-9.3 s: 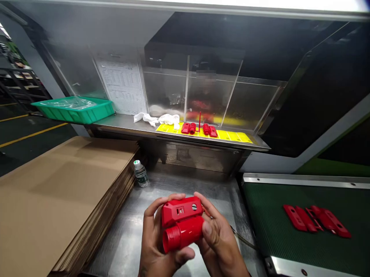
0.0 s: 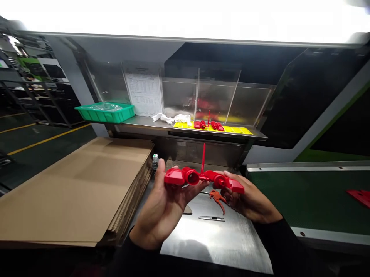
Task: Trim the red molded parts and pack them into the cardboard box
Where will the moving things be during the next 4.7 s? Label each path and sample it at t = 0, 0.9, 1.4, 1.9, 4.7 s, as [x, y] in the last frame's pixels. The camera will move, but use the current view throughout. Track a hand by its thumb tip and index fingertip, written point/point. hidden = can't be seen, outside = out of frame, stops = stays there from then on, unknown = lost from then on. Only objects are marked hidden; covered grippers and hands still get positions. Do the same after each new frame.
red molded part: [182, 177] [152, 192] [142, 208] [175, 216] [172, 246]
red molded part: [228, 183] [180, 212] [178, 231] [206, 215] [206, 228]
right hand: [225, 172]/[213, 172] [202, 197]/[196, 171] [201, 250]/[188, 209] [216, 210]/[207, 195] [209, 201]/[207, 202]

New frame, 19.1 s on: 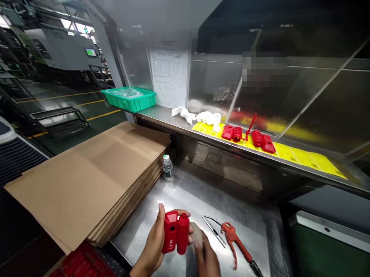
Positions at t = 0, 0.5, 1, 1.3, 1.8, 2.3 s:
red molded part: [176, 232] [190, 235] [191, 228] [181, 218] [180, 199] [183, 193]
orange air blow gun: [232, 236] [232, 234] [232, 244] [231, 254] [231, 245] [223, 244]
beige half-round sanding pad: [197, 235] [194, 235] [191, 234] stops
left hand: [164, 204]/[184, 207] [184, 210]/[198, 219] [188, 206]/[200, 211] [170, 200]/[184, 196] [170, 199]/[178, 192] [170, 194]/[183, 186]
right hand: [200, 245]/[200, 230] [241, 257]/[240, 241] unknown

